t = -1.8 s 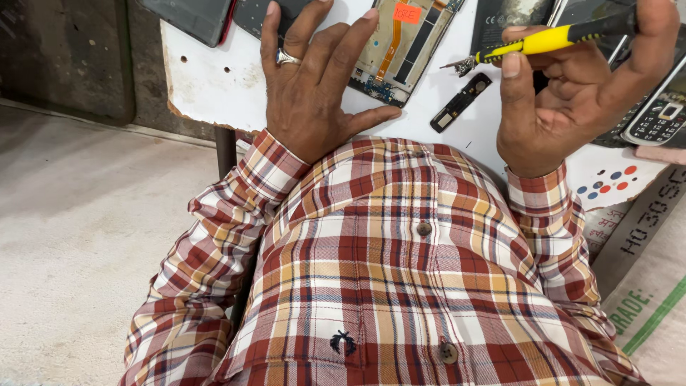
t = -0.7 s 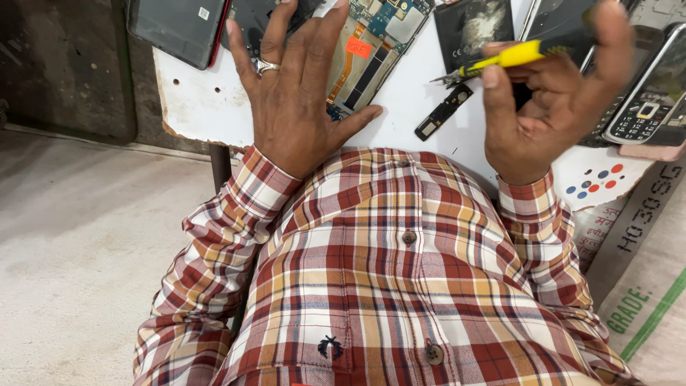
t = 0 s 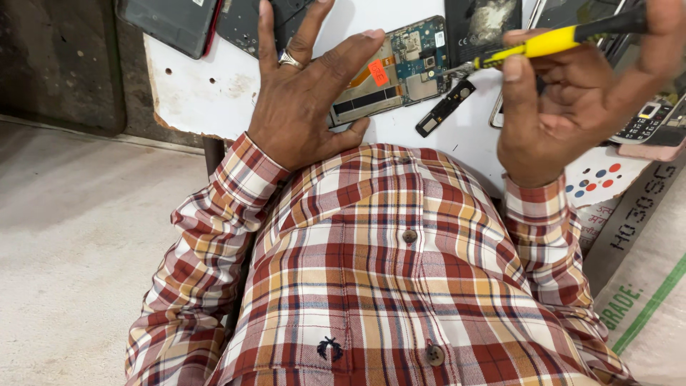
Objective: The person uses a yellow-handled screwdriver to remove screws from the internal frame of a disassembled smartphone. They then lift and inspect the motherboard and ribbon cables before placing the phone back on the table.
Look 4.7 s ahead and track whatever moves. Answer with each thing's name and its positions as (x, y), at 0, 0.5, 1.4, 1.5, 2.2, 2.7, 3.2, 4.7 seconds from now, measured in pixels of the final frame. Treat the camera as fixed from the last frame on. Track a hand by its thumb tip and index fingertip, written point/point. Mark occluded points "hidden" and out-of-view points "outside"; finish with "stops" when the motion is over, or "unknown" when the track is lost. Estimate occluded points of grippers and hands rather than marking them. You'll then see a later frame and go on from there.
yellow and black screwdriver: (551, 42) (489, 56) (531, 70) (533, 70) (526, 79) (564, 72) (520, 64) (491, 41)
opened smartphone with exposed motherboard and orange sticker: (381, 75) (386, 75) (381, 73) (383, 74) (373, 69) (402, 62) (451, 79) (417, 82)
left hand: (361, 117)/(370, 44) (354, 134)/(335, 54) (354, 131)/(328, 51) (353, 131)/(328, 51) (372, 126)/(327, 48) (366, 63)/(359, 60) (403, 100)/(404, 78) (372, 80)/(381, 79)
right hand: (517, 58)/(637, 16) (468, 73)/(572, 38) (505, 85)/(622, 63) (504, 86)/(620, 64) (500, 91)/(608, 72) (538, 80)/(675, 50) (533, 71)/(500, 80) (486, 67)/(462, 87)

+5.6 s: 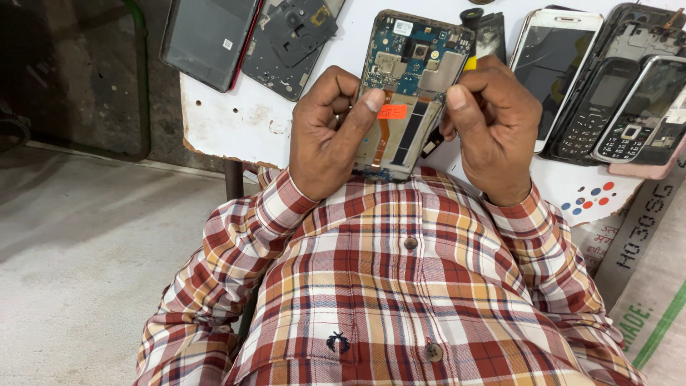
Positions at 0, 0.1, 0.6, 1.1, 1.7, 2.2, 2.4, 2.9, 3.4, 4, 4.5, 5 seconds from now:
yellow and black screwdriver: (471, 64) (470, 64) (469, 64) (463, 65) (522, 60) (538, 62) (522, 59) (509, 59) (498, 62) (495, 62) (478, 70) (488, 60)
opened smartphone with exposed motherboard and orange sticker: (407, 99) (407, 98) (407, 98) (400, 97) (395, 92) (383, 90) stops
left hand: (372, 96)/(362, 110) (372, 94)/(363, 108) (375, 91)/(361, 118) (364, 87)/(377, 97) (367, 75)/(380, 60) (370, 85)/(363, 38) (387, 108)/(361, 45) (395, 135)/(365, 58) stops
right hand: (457, 92)/(448, 104) (455, 92)/(448, 106) (452, 93)/(446, 103) (447, 95)/(441, 100) (507, 80)/(488, 68) (513, 80)/(652, 61) (499, 73)/(611, 46) (489, 73)/(575, 33) (480, 72)/(556, 40) (475, 69)/(550, 38) (451, 74)/(512, 56) (464, 64)/(528, 32)

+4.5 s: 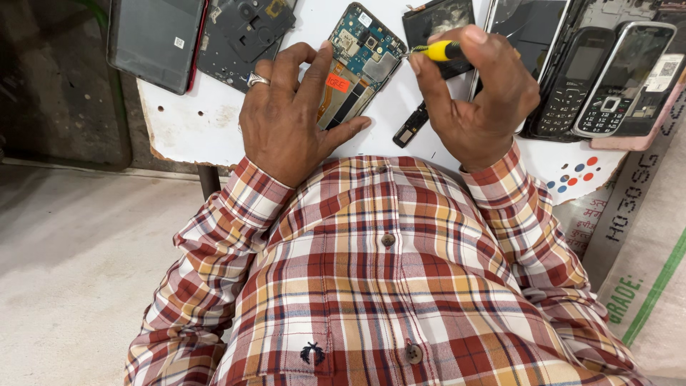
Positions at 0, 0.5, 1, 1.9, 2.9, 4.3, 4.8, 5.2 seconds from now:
yellow and black screwdriver: (438, 50) (449, 38) (445, 35) (441, 31) (434, 33) (438, 28) (437, 27) (430, 33)
right hand: (414, 57)/(470, 33) (427, 44)/(485, 4) (422, 49)/(469, 8) (422, 47)/(454, 14) (406, 54)/(453, 18) (414, 49)/(471, 8) (407, 53)/(467, 9) (412, 54)/(453, 19)

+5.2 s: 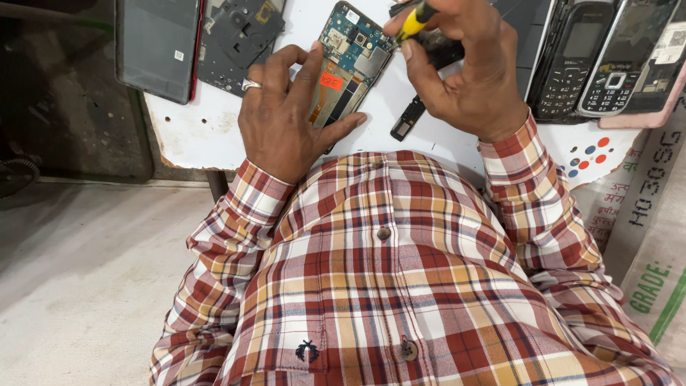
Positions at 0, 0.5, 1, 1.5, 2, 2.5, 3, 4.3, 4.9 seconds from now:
yellow and black screwdriver: (415, 21) (422, 17) (424, 16) (420, 17) (423, 12) (426, 13) (428, 11) (422, 16) (416, 18)
right hand: (401, 44)/(434, 5) (404, 47)/outside (401, 47)/outside (404, 47)/(445, 2) (407, 40)/outside (397, 45)/outside (409, 33)/outside (407, 36)/outside (401, 43)/(434, 4)

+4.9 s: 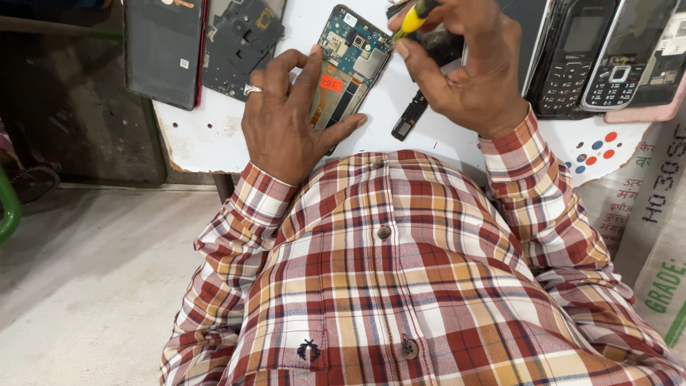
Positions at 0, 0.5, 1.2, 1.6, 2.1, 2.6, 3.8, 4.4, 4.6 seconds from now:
yellow and black screwdriver: (414, 19) (419, 21) (395, 57) (418, 46) (413, 46) (412, 49) (430, 28) (425, 30) (423, 32)
opened smartphone with exposed motherboard and orange sticker: (342, 80) (341, 82) (341, 93) stops
left hand: (365, 121)/(314, 51) (363, 121)/(317, 53) (355, 133)/(317, 64) (355, 132)/(316, 66) (355, 133)/(315, 65) (355, 136)/(315, 67) (356, 129)/(316, 61) stops
right hand: (400, 44)/(430, 5) (410, 41)/(438, 4) (392, 74)/(406, 37) (404, 66)/(443, 9) (394, 71)/(435, 15) (392, 69)/(432, 13) (404, 55)/outside (400, 56)/outside (402, 58)/(450, 2)

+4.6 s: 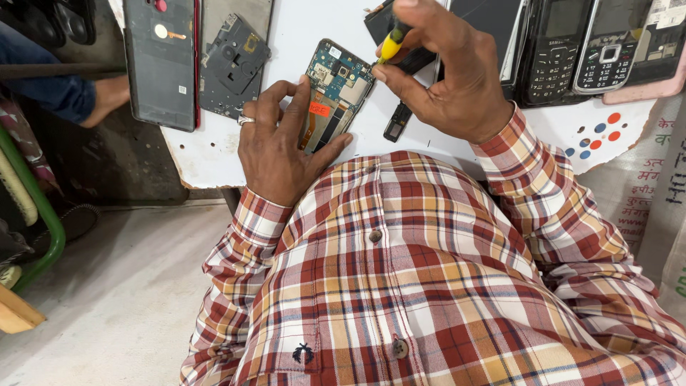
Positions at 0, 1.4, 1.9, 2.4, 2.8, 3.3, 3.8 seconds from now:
yellow and black screwdriver: (391, 46) (380, 59) (392, 60) (383, 53) (380, 48) (365, 25) (374, 10)
opened smartphone with exposed motherboard and orange sticker: (330, 106) (330, 109) (333, 108) (333, 106) (331, 105) (327, 92) (328, 88)
left hand: (349, 140)/(302, 81) (351, 140)/(304, 83) (352, 139)/(305, 81) (352, 139)/(304, 82) (350, 134)/(302, 78) (349, 120)/(297, 71) (349, 116)/(298, 67)
right hand: (378, 71)/(407, 17) (372, 80)/(382, 40) (388, 78)/(398, 45) (382, 80)/(389, 33) (382, 77)/(389, 17) (364, 58)/outside (365, 44)/outside

